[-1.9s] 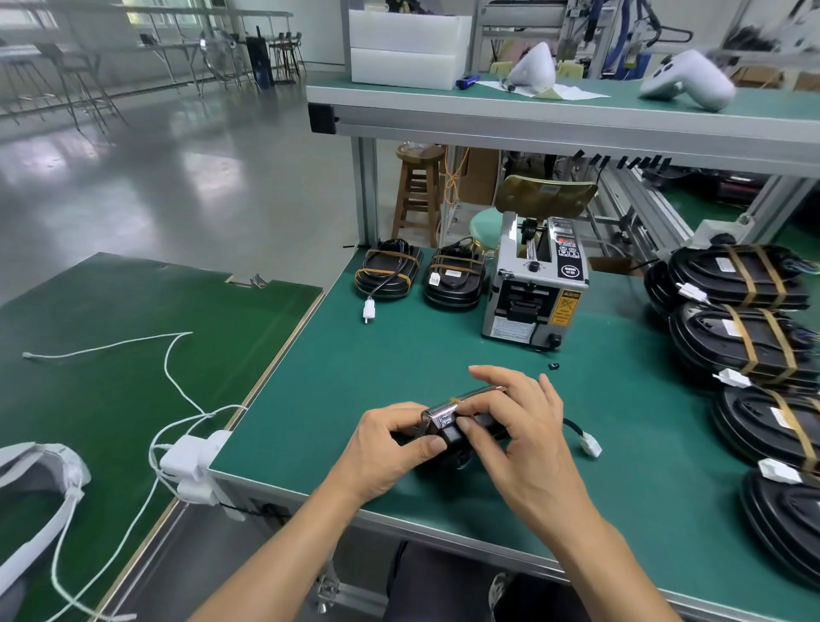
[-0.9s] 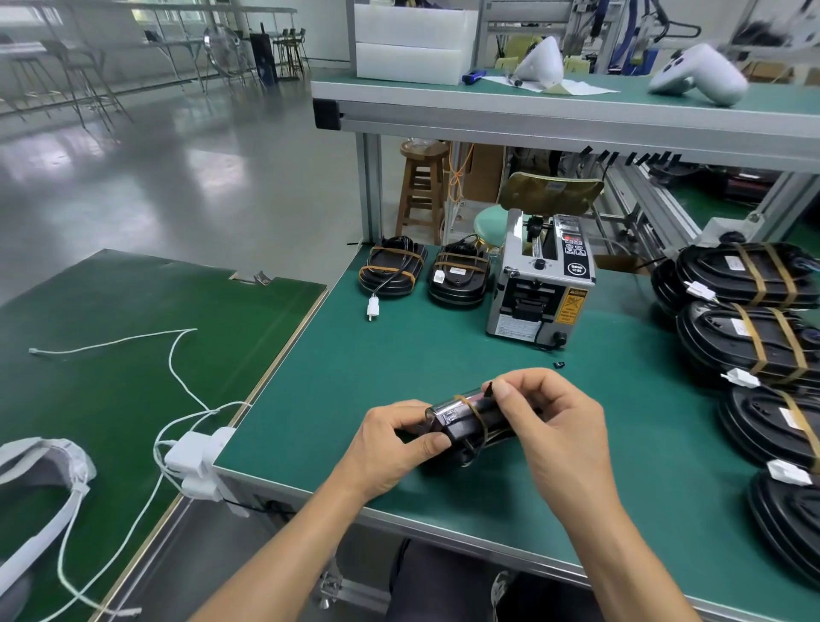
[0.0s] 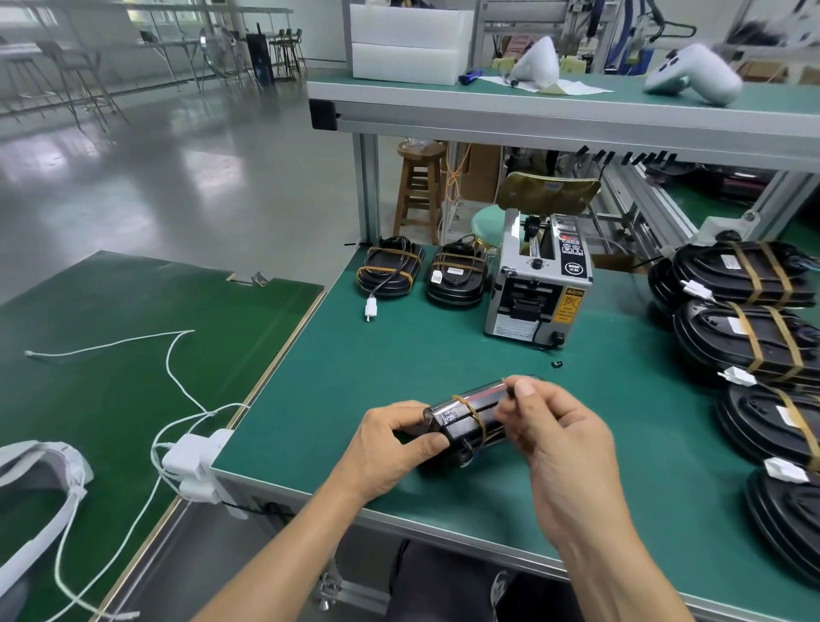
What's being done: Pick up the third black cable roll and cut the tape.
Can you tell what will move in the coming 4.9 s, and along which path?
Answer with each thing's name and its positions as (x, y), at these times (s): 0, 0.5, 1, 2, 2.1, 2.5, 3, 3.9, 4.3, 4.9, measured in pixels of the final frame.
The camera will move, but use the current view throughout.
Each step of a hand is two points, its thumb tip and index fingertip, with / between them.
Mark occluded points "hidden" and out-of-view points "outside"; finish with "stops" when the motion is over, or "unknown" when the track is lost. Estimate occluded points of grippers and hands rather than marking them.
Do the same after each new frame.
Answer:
right hand: (519, 383)/(506, 386) (585, 342)/(580, 339) (569, 350)/(566, 355) (541, 309)/(533, 315) (541, 312)/(532, 316) (533, 304)/(536, 305) (529, 305)/(535, 310) (538, 386)/(540, 398) (531, 387)/(532, 398) (531, 389)/(530, 396)

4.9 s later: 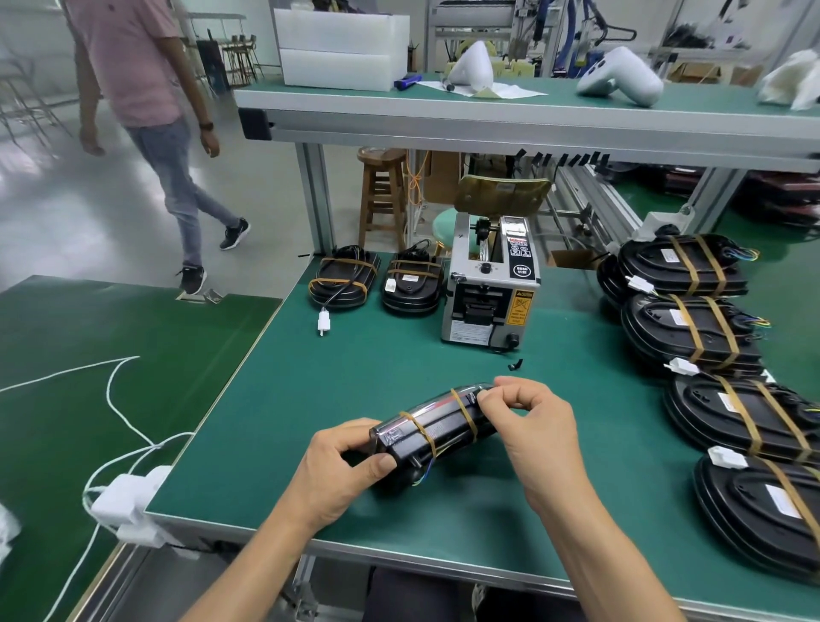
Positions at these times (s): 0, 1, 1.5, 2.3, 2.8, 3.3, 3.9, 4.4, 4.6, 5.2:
black oval roll with rubber bands and white connector: (438, 430) (438, 431) (438, 432) (439, 433) (439, 433) (439, 431) (440, 419) (395, 423) (401, 415) (409, 423)
left hand: (393, 443)/(405, 429) (393, 444)/(404, 430) (394, 447)/(405, 429) (394, 446)/(404, 431) (396, 451)/(405, 437) (396, 449)/(404, 432) (386, 426)/(405, 420) (395, 447)/(390, 402) (398, 447)/(393, 416) (402, 462)/(394, 436)
right hand: (483, 397)/(480, 405) (481, 398)/(479, 405) (479, 395)/(485, 408) (492, 386)/(496, 390) (479, 390)/(496, 384) (503, 393)/(504, 386) (478, 422)/(479, 372) (383, 418)/(369, 347) (430, 360)/(430, 311) (490, 348)/(483, 350)

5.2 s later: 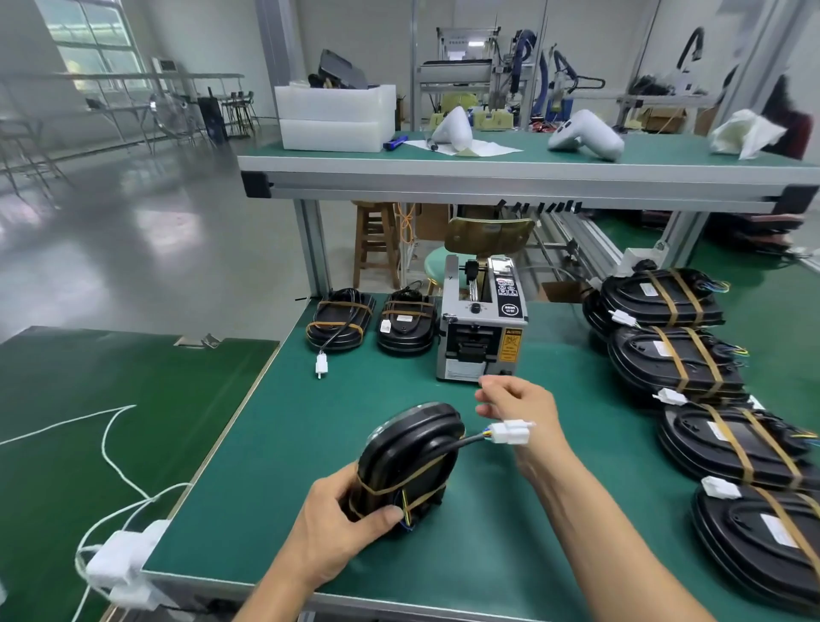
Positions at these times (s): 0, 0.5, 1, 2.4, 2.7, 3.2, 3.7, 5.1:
black oval roll with rubber bands and white connector: (407, 466) (412, 473) (412, 472) (415, 478) (414, 484) (416, 485) (417, 486) (424, 494)
left hand: (402, 506)/(393, 479) (409, 519)/(405, 481) (411, 516)/(405, 479) (411, 526)/(397, 507) (411, 531)/(395, 511) (414, 532)/(397, 513) (411, 534)/(397, 513) (419, 535)/(416, 489)
right hand: (484, 386)/(477, 388) (484, 353)/(472, 356) (479, 344)/(477, 341) (477, 441)/(464, 441) (477, 451)/(463, 453) (470, 463)/(460, 472) (459, 464)/(462, 484) (470, 477)/(474, 499)

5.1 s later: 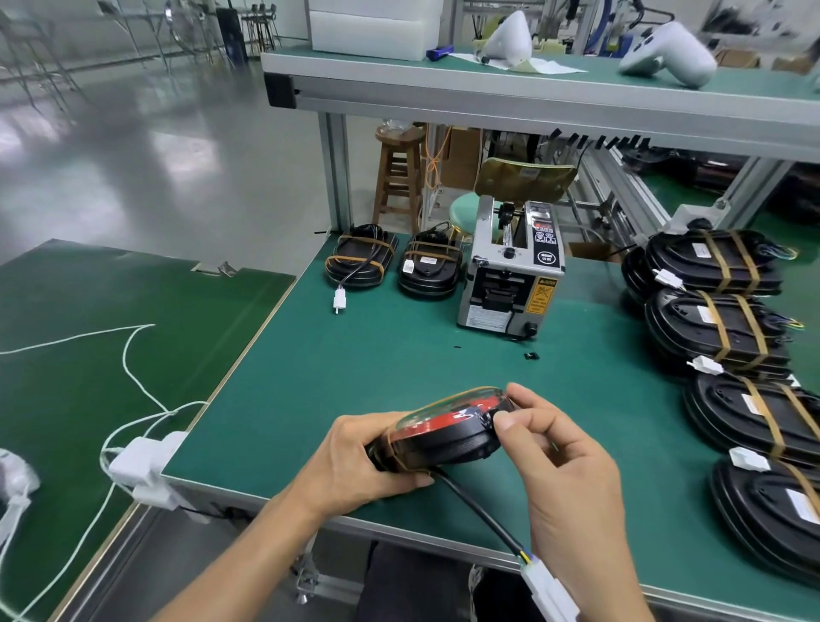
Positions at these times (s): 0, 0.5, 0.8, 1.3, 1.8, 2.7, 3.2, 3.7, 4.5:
black oval roll with rubber bands and white connector: (442, 433) (442, 433) (440, 433) (441, 434) (443, 436) (442, 438) (444, 433) (458, 400) (450, 403)
left hand: (431, 472)/(431, 428) (431, 472)/(428, 434) (431, 471)/(426, 439) (431, 471)/(426, 439) (434, 470)/(433, 432) (422, 467)/(429, 438) (418, 465)/(431, 435) (411, 466)/(419, 384) (436, 469)/(430, 391)
right hand: (494, 421)/(499, 443) (488, 422)/(496, 440) (490, 421)/(495, 438) (487, 421)/(495, 438) (490, 425)/(502, 444) (469, 425)/(501, 398) (421, 462)/(490, 362) (410, 449)/(463, 362) (419, 432)/(435, 380)

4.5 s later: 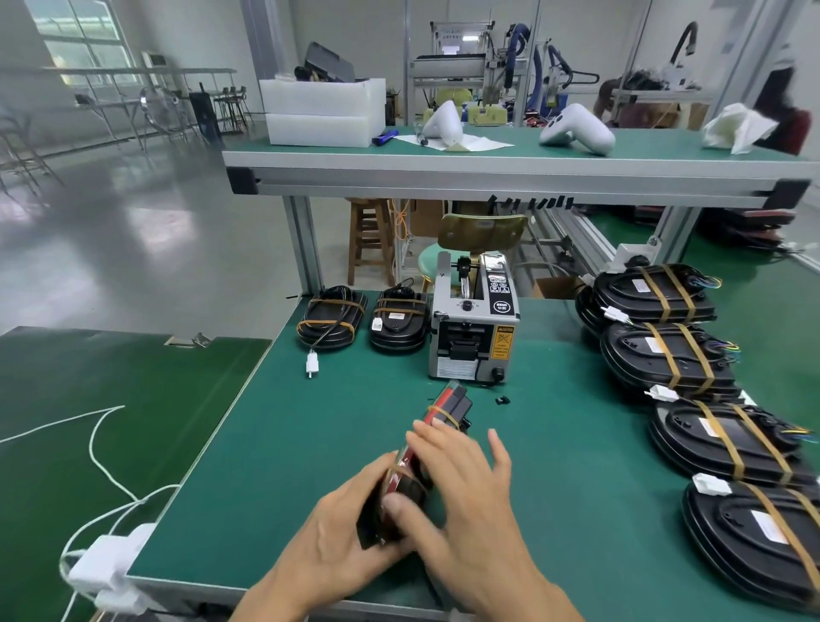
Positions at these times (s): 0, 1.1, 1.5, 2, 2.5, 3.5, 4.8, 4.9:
right hand: (389, 498)/(403, 440) (470, 340)/(476, 347) (465, 338)/(465, 343) (429, 452)/(433, 464) (423, 454)/(426, 467) (427, 458)/(430, 469) (450, 402)/(458, 386) (479, 371)/(477, 369)

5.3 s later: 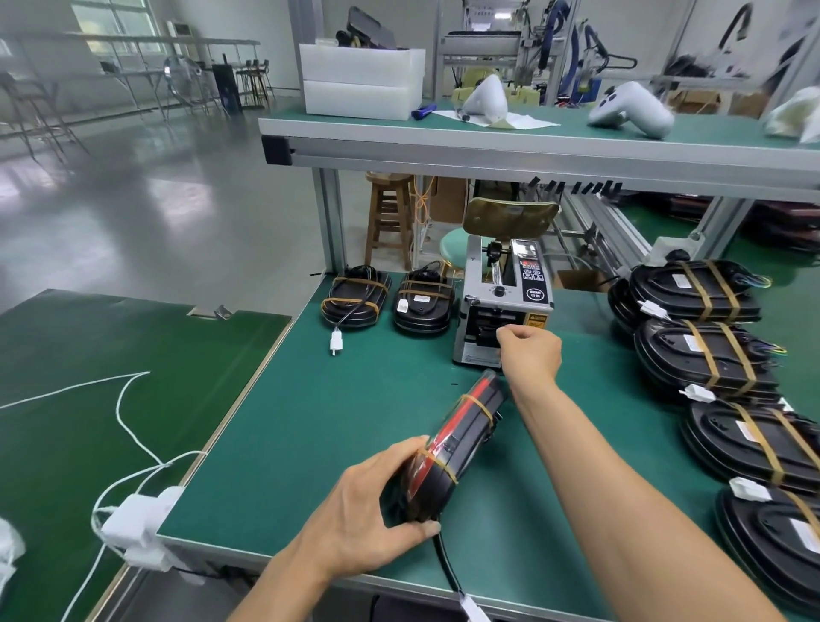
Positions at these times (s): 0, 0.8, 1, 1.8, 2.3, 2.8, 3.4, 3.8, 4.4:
right hand: (507, 337)/(497, 342) (508, 343)/(506, 340) (504, 327)/(503, 326) (489, 352)/(494, 356) (506, 376)/(508, 388) (496, 379)/(501, 391) (494, 377)/(501, 390) (492, 378)/(498, 387) (498, 379)/(503, 381)

